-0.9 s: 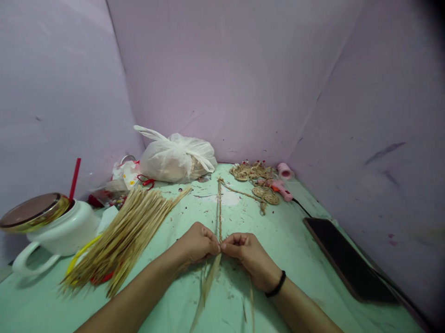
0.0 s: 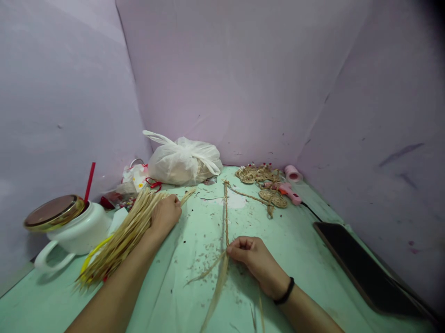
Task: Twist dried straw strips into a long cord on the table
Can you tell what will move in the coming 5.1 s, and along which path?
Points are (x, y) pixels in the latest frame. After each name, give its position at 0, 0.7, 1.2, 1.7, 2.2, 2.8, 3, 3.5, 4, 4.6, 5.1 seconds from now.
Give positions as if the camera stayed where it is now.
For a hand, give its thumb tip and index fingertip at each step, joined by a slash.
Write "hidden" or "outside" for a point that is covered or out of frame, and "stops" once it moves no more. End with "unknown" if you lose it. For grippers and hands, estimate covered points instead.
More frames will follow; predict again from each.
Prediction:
flat dried straw strip: (183, 200) (185, 191) (198, 261) (200, 252) (206, 254) (205, 276) (207, 301) (206, 304) (200, 296) (228, 300) (241, 298)
left hand: (178, 203)/(178, 202) (183, 193)/(183, 195) (197, 249)/(182, 259) (194, 236)/(205, 229) (199, 249)/(207, 245) (220, 253)/(220, 258) (225, 249)/(222, 257) (226, 254)/(222, 259) (221, 253)/(221, 256) (228, 257)/(222, 257) (234, 256)/(227, 253)

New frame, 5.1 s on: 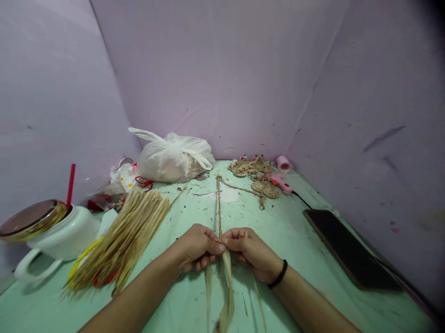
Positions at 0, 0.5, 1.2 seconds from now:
flat dried straw strip: (229, 290) (247, 284) (242, 289)

